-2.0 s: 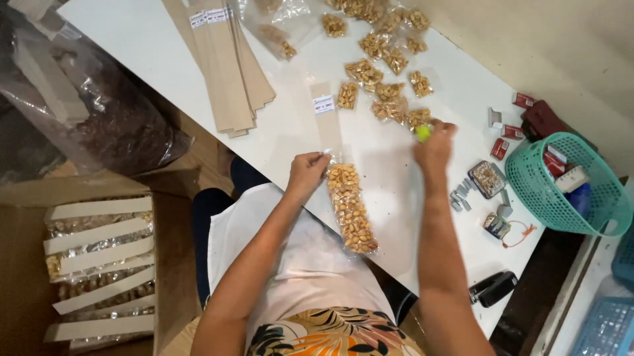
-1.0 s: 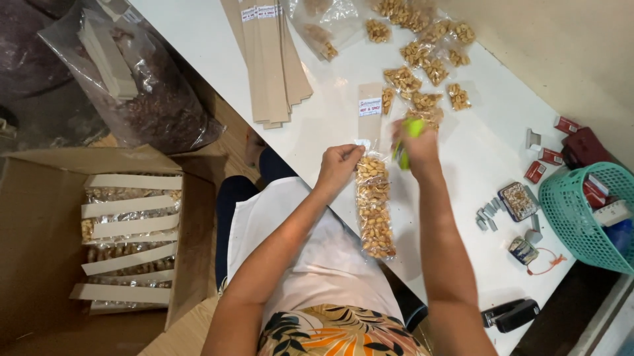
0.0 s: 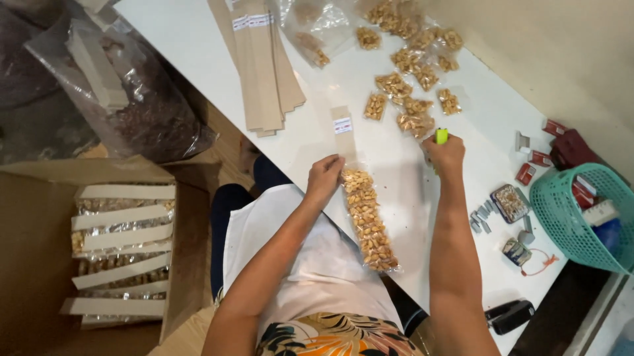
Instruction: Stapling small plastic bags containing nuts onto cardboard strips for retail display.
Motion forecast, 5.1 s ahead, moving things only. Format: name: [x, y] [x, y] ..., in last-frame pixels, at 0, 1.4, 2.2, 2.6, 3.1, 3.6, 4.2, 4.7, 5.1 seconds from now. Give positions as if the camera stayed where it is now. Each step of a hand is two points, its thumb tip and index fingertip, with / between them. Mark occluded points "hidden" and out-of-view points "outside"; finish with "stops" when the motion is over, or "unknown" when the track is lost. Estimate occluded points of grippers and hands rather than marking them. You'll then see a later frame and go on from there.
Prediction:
green stapler: [439, 144] [395, 130] [407, 143] [395, 140] [395, 127] [414, 174] [385, 198] [420, 134] [403, 136]
labeled cardboard strip: [357, 188] [373, 190] [366, 193] [368, 195] [373, 199] [214, 215] hidden hidden hidden
labeled cardboard strip: hidden hidden hidden hidden hidden hidden hidden [254, 49] [291, 84]
small bag of nuts: [415, 125] [372, 173] hidden hidden hidden hidden hidden hidden hidden
small bag of nuts: hidden hidden [376, 171] [363, 164] [373, 169] [225, 225] hidden hidden hidden
small bag of nuts: [417, 106] [417, 106] [417, 106] [417, 106] [417, 106] [417, 106] [417, 106] [417, 106] [378, 146]
left hand: [343, 159]/[342, 157] [368, 157]/[369, 155] [350, 153]/[355, 148] [359, 147]/[358, 148] [372, 153]/[372, 154] [193, 211]/[204, 212] [242, 142]/[228, 131] [261, 102]/[254, 100] [303, 141]/[298, 137]
right hand: [431, 142]/[433, 144] [399, 93]/[392, 111] [382, 148]/[386, 135] [369, 139]/[376, 129] [401, 88]/[387, 118] [428, 140]/[413, 154] [374, 179]/[373, 184] [402, 123]/[415, 139] [382, 136]/[390, 137]

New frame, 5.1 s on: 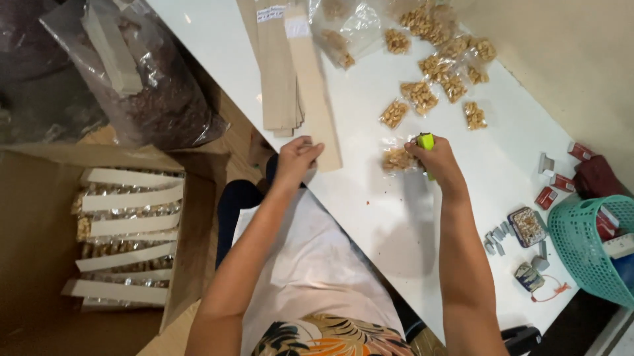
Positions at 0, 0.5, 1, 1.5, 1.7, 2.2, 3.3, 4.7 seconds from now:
green stapler: [426, 151] [402, 177] [429, 163] [405, 150] [417, 118] [427, 151] [425, 197] [429, 161]
labeled cardboard strip: [313, 87] [367, 79] [384, 91] [413, 87] [329, 83] [318, 110] [318, 100] [445, 95]
small bag of nuts: [398, 159] [370, 193] [380, 192] [382, 187] [353, 179] [343, 181] [346, 187] hidden
small bag of nuts: [393, 114] [393, 114] [393, 114] [393, 114] [393, 114] [399, 155] [420, 182] [384, 195]
left hand: [321, 147]/[315, 142] [365, 151]/[361, 148] [374, 172]/[375, 169] [379, 173]/[379, 173] [348, 162]/[345, 160] [332, 162]/[332, 156] [333, 170]/[334, 163] [384, 175]/[385, 175]
right hand: [404, 149]/[411, 151] [373, 174]/[382, 164] [445, 132]/[427, 146] [415, 117]/[406, 133] [401, 101]/[409, 105] [405, 152]/[412, 147] [417, 203]/[434, 189] [452, 131]/[429, 143]

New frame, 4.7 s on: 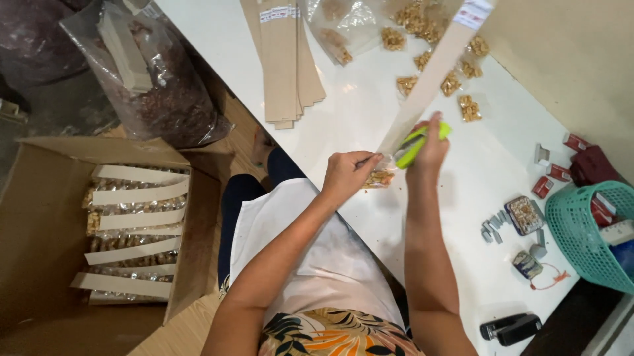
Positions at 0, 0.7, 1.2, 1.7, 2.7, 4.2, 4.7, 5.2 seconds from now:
green stapler: [420, 144] [408, 113] [409, 4] [414, 82] [408, 173] [396, 148] [430, 160] [456, 178]
labeled cardboard strip: [432, 79] [334, 105] [353, 99] [347, 89] [325, 114] [388, 108] [377, 115] [365, 121]
small bag of nuts: [377, 177] [357, 169] [354, 139] [359, 152] [347, 185] hidden hidden hidden
small bag of nuts: hidden hidden hidden hidden [390, 160] [370, 186] [373, 190] [367, 183]
left hand: [377, 158]/[378, 158] [340, 150]/[343, 156] [346, 144]/[340, 160] [345, 145]/[345, 143] [330, 165]/[333, 162] [361, 173]/[366, 172] [363, 173]/[367, 172] [358, 164]/[360, 157]
right hand: [440, 115]/[419, 128] [389, 108]/[392, 105] [410, 10]/outside [418, 90]/[412, 67] [399, 180]/[404, 168] [407, 112]/[389, 130] [407, 148]/[424, 148] [430, 179]/[437, 172]

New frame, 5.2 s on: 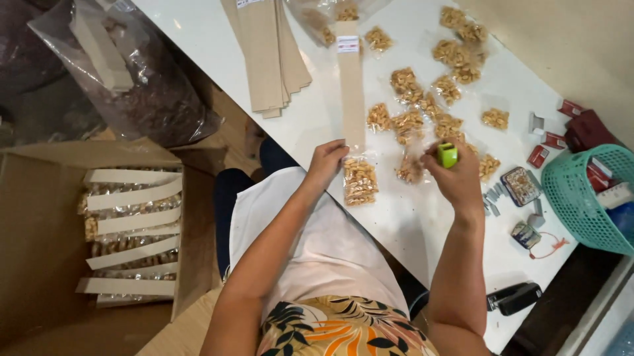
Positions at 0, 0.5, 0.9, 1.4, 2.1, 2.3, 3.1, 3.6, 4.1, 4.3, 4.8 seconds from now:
green stapler: [447, 155] [395, 145] [390, 131] [433, 144] [393, 144] [403, 142] [405, 132] [429, 164] [401, 142] [415, 125] [401, 124]
labeled cardboard strip: [352, 104] [361, 101] [384, 99] [352, 118] [361, 115] [368, 114] [378, 119] [350, 130] [366, 125] [371, 125] [385, 130]
small bag of nuts: [410, 170] [363, 165] [370, 170] [360, 173] hidden hidden hidden hidden hidden hidden hidden
small bag of nuts: hidden hidden [412, 168] [412, 168] [361, 166] [363, 166] [372, 172] [357, 168] hidden hidden hidden
small bag of nuts: hidden hidden hidden hidden hidden hidden hidden [390, 167] [367, 163] [370, 165] [377, 167]
left hand: [348, 149]/[350, 142] [359, 146]/[358, 149] [367, 153]/[370, 153] [351, 154]/[351, 153] [357, 146]/[357, 150] [359, 147]/[360, 149] [368, 149]/[368, 150] [348, 143]/[347, 141] [363, 143]/[363, 144] [366, 146]/[366, 146] [376, 148]/[377, 149]
right hand: [421, 159]/[428, 151] [373, 145]/[377, 138] [400, 99]/[392, 118] [435, 146]/[434, 135] [368, 144]/[376, 132] [383, 129]/[393, 132] [399, 106]/[398, 118] [404, 169]/[406, 161] [379, 142]/[381, 134] [431, 94]/[409, 111] [403, 85]/[394, 106]

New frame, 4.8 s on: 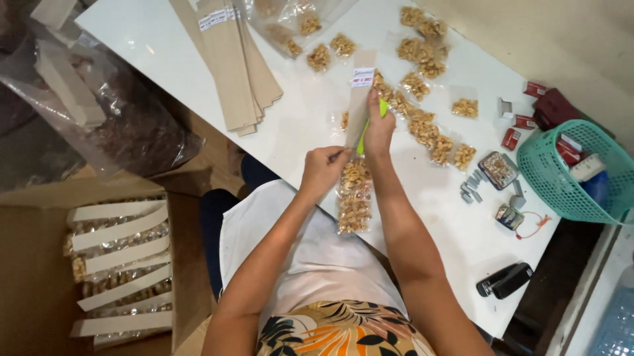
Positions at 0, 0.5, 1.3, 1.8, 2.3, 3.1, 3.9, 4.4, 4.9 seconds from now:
green stapler: [371, 126] [424, 130] [376, 156] [373, 122] [376, 120] [403, 158] [391, 122] [373, 122] [355, 101]
labeled cardboard strip: [358, 133] [332, 154] [340, 147] [353, 147] [333, 157] [332, 162] [349, 159] [357, 163] [336, 169]
small bag of nuts: [355, 170] [341, 170] hidden hidden hidden hidden hidden hidden hidden
small bag of nuts: hidden [402, 146] [345, 163] [354, 169] [342, 170] [339, 170] hidden hidden hidden
small bag of nuts: hidden [420, 162] [420, 162] [420, 162] [420, 162] [382, 154] [351, 166] [356, 168] [337, 168]
left hand: [351, 152]/[352, 153] [327, 152]/[327, 152] [335, 146]/[334, 147] [345, 154]/[347, 151] [329, 153]/[330, 152] [322, 153]/[323, 149] [338, 147]/[342, 147] [344, 152]/[348, 151] [319, 154]/[320, 153]
right hand: [367, 89]/[362, 109] [408, 144]/[411, 136] [355, 160]/[358, 153] [385, 91]/[374, 109] [354, 129]/[366, 122] [401, 166]/[397, 155] [382, 103]/[381, 108] [376, 83]/[365, 106] [338, 108]/[344, 103]

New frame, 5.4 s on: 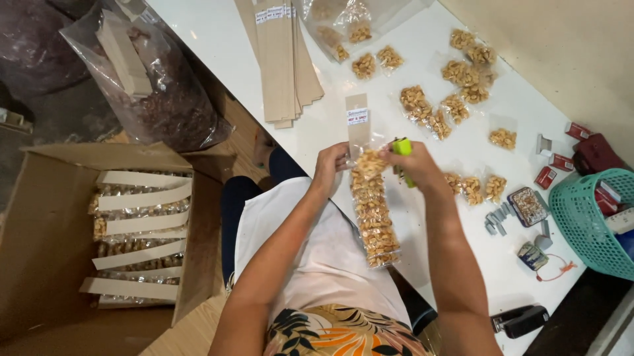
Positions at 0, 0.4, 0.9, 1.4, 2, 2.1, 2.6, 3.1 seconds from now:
green stapler: [402, 157] [419, 141] [411, 122] [461, 167] [435, 177] [413, 165] [427, 149] [407, 131]
labeled cardboard strip: [368, 178] [374, 179] [385, 179] [374, 196] [374, 199] [378, 199] stops
small bag of nuts: [371, 163] [374, 165] [383, 167] [371, 176] [370, 177] hidden hidden hidden
small bag of nuts: [451, 183] [451, 183] [451, 183] [449, 187] [406, 173] [385, 164] [380, 163] [384, 172]
left hand: [349, 144]/[357, 143] [367, 145]/[369, 145] [381, 151]/[383, 149] [363, 156]/[363, 154] [362, 154]/[362, 149] [363, 154]/[369, 150] [373, 149]/[373, 150] [379, 160]/[381, 157]
right hand: [381, 158]/[383, 156] [411, 122]/[405, 128] [415, 87]/[408, 91] [453, 175]/[463, 168] [408, 179]/[418, 175] [388, 171]/[396, 165] [416, 134]/[414, 139] [414, 93]/[404, 116]

